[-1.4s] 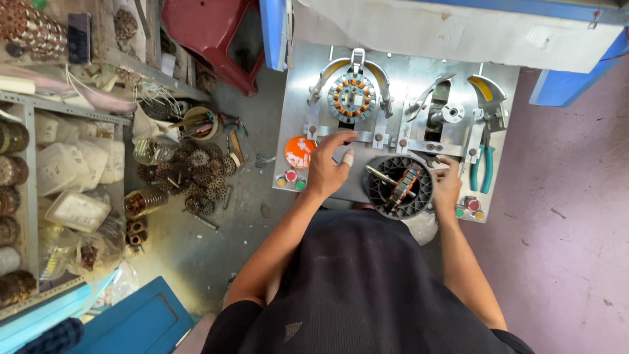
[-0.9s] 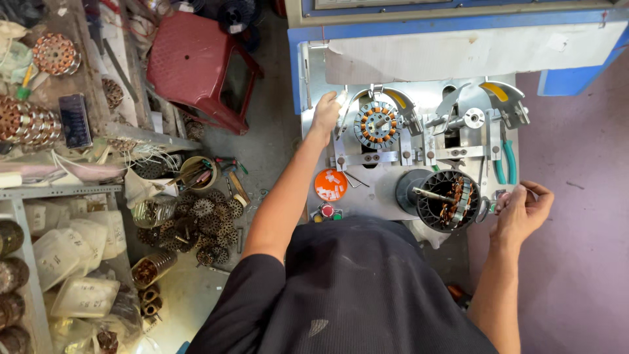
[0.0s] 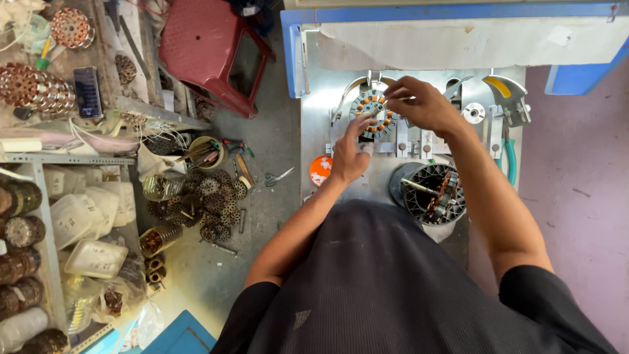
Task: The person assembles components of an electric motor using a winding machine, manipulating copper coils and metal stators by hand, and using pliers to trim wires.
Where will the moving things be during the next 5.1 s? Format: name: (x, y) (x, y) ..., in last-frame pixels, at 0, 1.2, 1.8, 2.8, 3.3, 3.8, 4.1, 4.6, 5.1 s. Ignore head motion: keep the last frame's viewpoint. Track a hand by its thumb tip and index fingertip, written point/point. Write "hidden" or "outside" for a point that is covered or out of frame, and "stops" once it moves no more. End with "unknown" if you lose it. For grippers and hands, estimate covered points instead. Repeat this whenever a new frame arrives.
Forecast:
small hex key: (348, 167) (348, 167) (348, 167) (345, 170) (356, 173) (370, 149) (374, 151) stops
left hand: (369, 145)/(369, 114) (403, 211)/(404, 203) (397, 196)/(399, 189) (335, 180)/(333, 173) (349, 171)/(349, 163) (372, 133)/(374, 125) stops
right hand: (390, 105)/(389, 96) (426, 211)/(417, 208) (410, 126)/(400, 127) (349, 178)/(352, 174) (354, 183)/(358, 186) (371, 151)/(366, 155) (379, 148)/(371, 157) stops

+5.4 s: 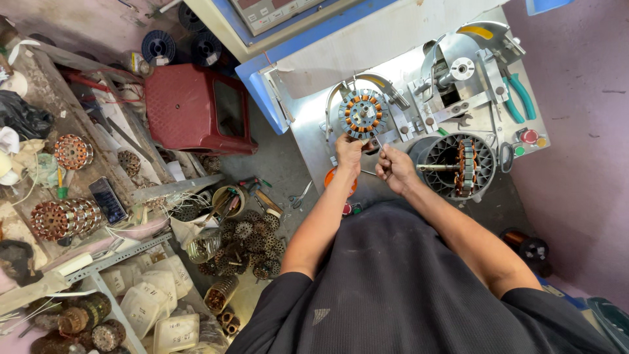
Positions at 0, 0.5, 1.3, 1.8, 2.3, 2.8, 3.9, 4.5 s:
copper-wound stator with shaft: (363, 113) (363, 113) (366, 115) (364, 114) (363, 111) (398, 95) (380, 207) (420, 260)
small hex key: (380, 146) (377, 155) (387, 169) stops
left hand: (369, 133)/(366, 126) (369, 140)/(364, 132) (375, 110)/(368, 111) (373, 107)/(368, 106) (372, 108)/(368, 106) (396, 93)/(392, 90) (337, 186)/(349, 188) (397, 223)/(406, 228)
right hand: (385, 142)/(383, 155) (381, 160)/(389, 164) (392, 184)/(399, 172) (376, 196)/(372, 182) (375, 184)/(373, 175) (374, 180)/(372, 172) (394, 233)/(399, 215) (431, 284)/(442, 273)

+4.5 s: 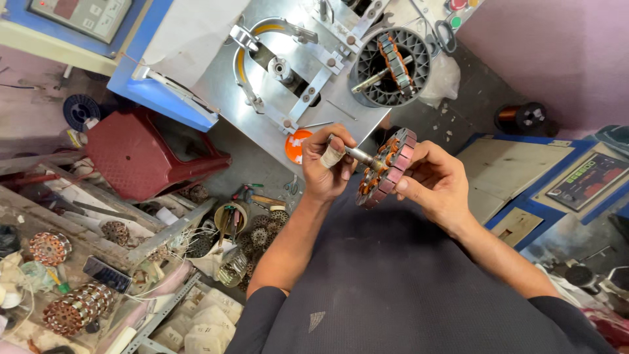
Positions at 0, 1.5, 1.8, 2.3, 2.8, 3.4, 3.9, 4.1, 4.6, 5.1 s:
copper-wound stator with shaft: (386, 167) outside outside outside stops
bare steel stator with shaft: hidden hidden hidden (431, 164) (431, 164) (431, 164) (431, 164) (428, 163) (442, 150) (457, 140)
left hand: (335, 141)/(350, 142) outside outside (481, 127)/(486, 116) (410, 144)/(414, 141) (405, 139)/(404, 135) (414, 140)/(413, 132) (408, 142)/(406, 136) (402, 149)/(402, 141) (452, 152)/(449, 138)
right hand: (399, 182)/(404, 166) (503, 60)/(497, 64) (483, 101)/(476, 104) (446, 235)/(444, 243) (445, 228)/(446, 229) (468, 172)/(464, 172) (429, 157)/(431, 169) (428, 158)/(426, 169) (446, 154)/(437, 163) (472, 182)/(482, 187)

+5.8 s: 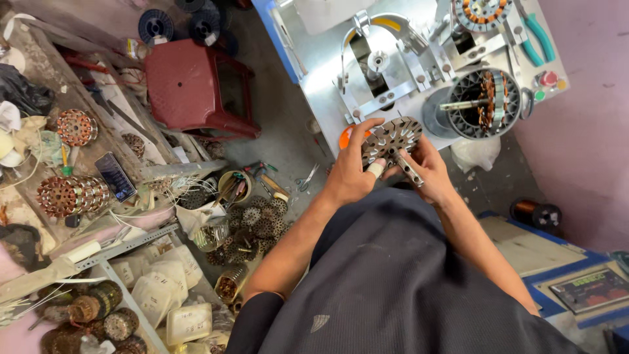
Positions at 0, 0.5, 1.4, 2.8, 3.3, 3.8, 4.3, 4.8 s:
bare steel stator with shaft: (391, 142) (406, 106) (402, 133) (378, 66) (377, 62) stops
left hand: (381, 162)/(380, 122) (413, 147)/(395, 103) (395, 144)/(383, 145) (364, 61)/(358, 46) (366, 59)/(355, 56) (364, 58)/(351, 48) (359, 138)/(353, 126) (379, 130)/(376, 122)
right hand: (401, 151)/(397, 132) (417, 101)/(384, 104) (387, 123)/(361, 127) (376, 69)/(385, 64) (376, 63)/(383, 58) (378, 62)/(384, 62) (385, 136)/(388, 129) (403, 126)/(409, 123)

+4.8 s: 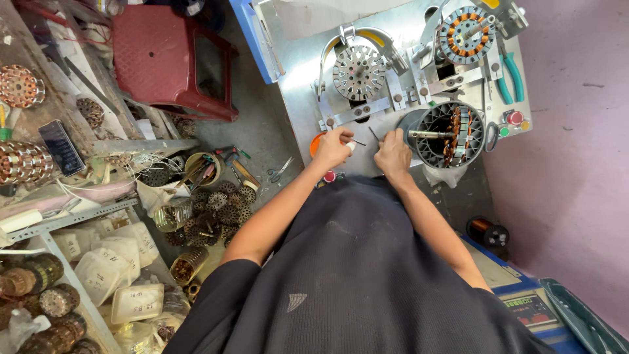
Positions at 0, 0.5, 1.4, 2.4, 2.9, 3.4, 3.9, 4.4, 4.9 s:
small hex key: (374, 135) (377, 111) (373, 108) (375, 114) (378, 112) (369, 119) stops
left hand: (354, 142)/(353, 133) (370, 86)/(370, 80) (364, 88)/(357, 79) (365, 90)/(362, 82) (366, 94)/(369, 87) (358, 92)/(361, 89) (357, 95)/(358, 90) (353, 93)/(357, 89) (358, 92)/(358, 88)
right hand: (378, 141)/(384, 139) (380, 115)/(385, 112) (374, 121)/(378, 114) (379, 109)/(377, 115) (378, 111)/(379, 116) (372, 111)/(365, 121) (367, 114)/(363, 125) (367, 109)/(370, 119) (371, 109)/(368, 121)

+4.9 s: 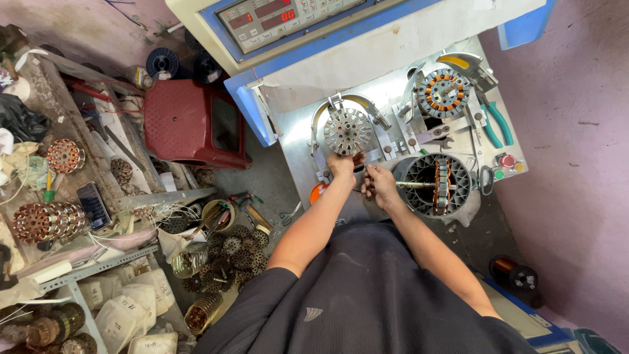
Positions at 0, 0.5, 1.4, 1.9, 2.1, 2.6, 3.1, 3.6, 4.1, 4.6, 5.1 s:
small hex key: (365, 166) (363, 175) (366, 182) hidden hidden hidden hidden hidden hidden hidden (352, 182)
left hand: (353, 143)/(353, 140) (353, 167)/(347, 160) (342, 225)/(335, 214) (326, 224)/(317, 225) (325, 223)/(317, 225) (348, 177)/(332, 154) (361, 139)/(328, 115) (361, 139)/(329, 117) (361, 139)/(330, 117) (362, 145)/(329, 118) (337, 221)/(325, 214)
right hand: (366, 158)/(364, 170) (369, 179)/(374, 181) (363, 191)/(377, 177) (342, 157)/(367, 131) (336, 151)/(365, 124) (345, 140)/(361, 124) (350, 121)/(346, 111) (344, 127)/(342, 121) (346, 126)/(343, 119) (341, 136)/(346, 120) (354, 238)/(357, 220)

